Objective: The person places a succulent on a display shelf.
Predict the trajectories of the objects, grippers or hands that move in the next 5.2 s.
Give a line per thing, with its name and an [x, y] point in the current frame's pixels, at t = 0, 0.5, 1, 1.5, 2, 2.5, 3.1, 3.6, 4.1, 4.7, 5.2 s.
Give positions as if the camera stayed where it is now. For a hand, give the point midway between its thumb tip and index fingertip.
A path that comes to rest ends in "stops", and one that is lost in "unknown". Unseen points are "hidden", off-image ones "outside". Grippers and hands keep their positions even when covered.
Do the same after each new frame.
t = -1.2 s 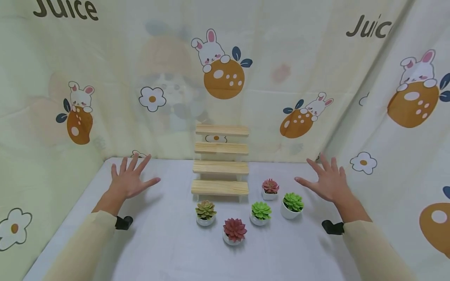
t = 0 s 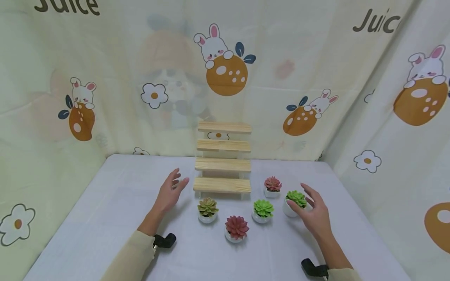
green succulent in tall white pot: [295, 204] [295, 203] [295, 203] [295, 202] [294, 200] [283, 188] [255, 171] [239, 158] [231, 142] [221, 124] [214, 117]
left hand: [193, 172] [205, 177] stops
right hand: [300, 190] [300, 195] [300, 198] [300, 200] [298, 197] [289, 187] [261, 170] [246, 156] [238, 142] [228, 124] [221, 117]

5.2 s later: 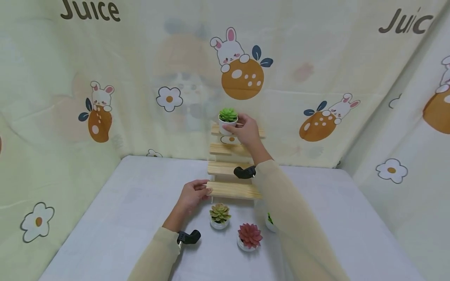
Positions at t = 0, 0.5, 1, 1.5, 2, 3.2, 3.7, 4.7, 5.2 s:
green succulent in low round pot: [271, 222] [271, 222] [271, 222] [271, 222] [271, 222] [278, 219] [278, 219] [278, 219] [274, 206]
right hand: [235, 121] [233, 120] [242, 123] [256, 139] [272, 164] [285, 215] [283, 214] [281, 215] [277, 203]

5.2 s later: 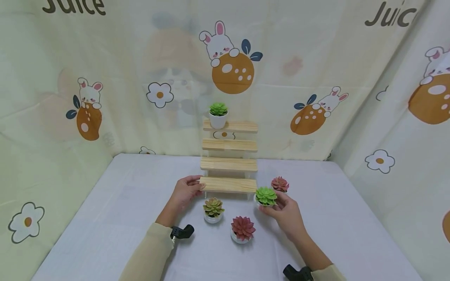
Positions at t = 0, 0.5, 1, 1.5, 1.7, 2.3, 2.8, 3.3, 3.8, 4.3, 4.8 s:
green succulent in low round pot: [265, 199] [260, 182] [253, 167] [248, 149] [248, 142] [246, 126] [245, 119] stops
right hand: [269, 196] [265, 180] [259, 166] [254, 149] [253, 143] [250, 128] [249, 121] [249, 120] [251, 120] [259, 127] [269, 145]

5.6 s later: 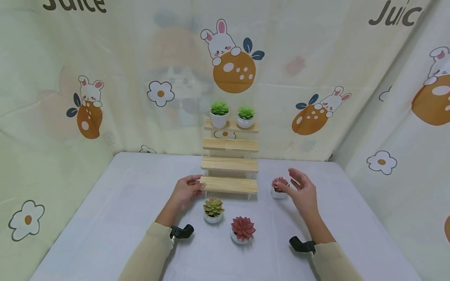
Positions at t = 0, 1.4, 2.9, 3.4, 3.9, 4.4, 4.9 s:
pink succulent in square white pot: [280, 187] [281, 188] [276, 181] [265, 170] [249, 158] [234, 149] [227, 139]
right hand: [289, 174] [285, 186] [280, 179] [270, 170] [255, 158] [242, 150] [234, 141]

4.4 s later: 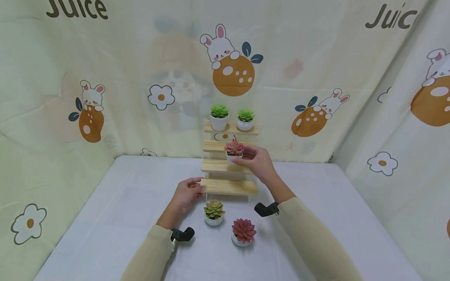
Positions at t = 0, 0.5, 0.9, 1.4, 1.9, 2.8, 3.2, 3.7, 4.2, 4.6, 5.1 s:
pink succulent in square white pot: [234, 151] [227, 141] [224, 139] [220, 138] stops
right hand: [242, 152] [234, 144] [231, 141] [227, 139] [226, 139] [228, 140] [236, 146] [245, 168] [249, 196] [247, 219] [249, 228]

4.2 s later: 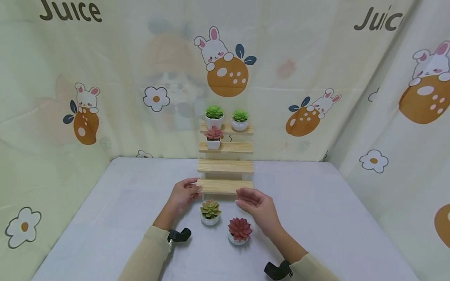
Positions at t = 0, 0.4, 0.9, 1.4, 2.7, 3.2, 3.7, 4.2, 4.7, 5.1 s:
dark red succulent in round pot: [239, 231] [239, 231] [239, 231] [239, 231] [239, 229] [238, 218] [239, 207] [240, 194] [240, 183] [239, 172]
right hand: [245, 195] [242, 217] [244, 227] [243, 228] [243, 227] [243, 217] [245, 205] [245, 194] [245, 183] [246, 172]

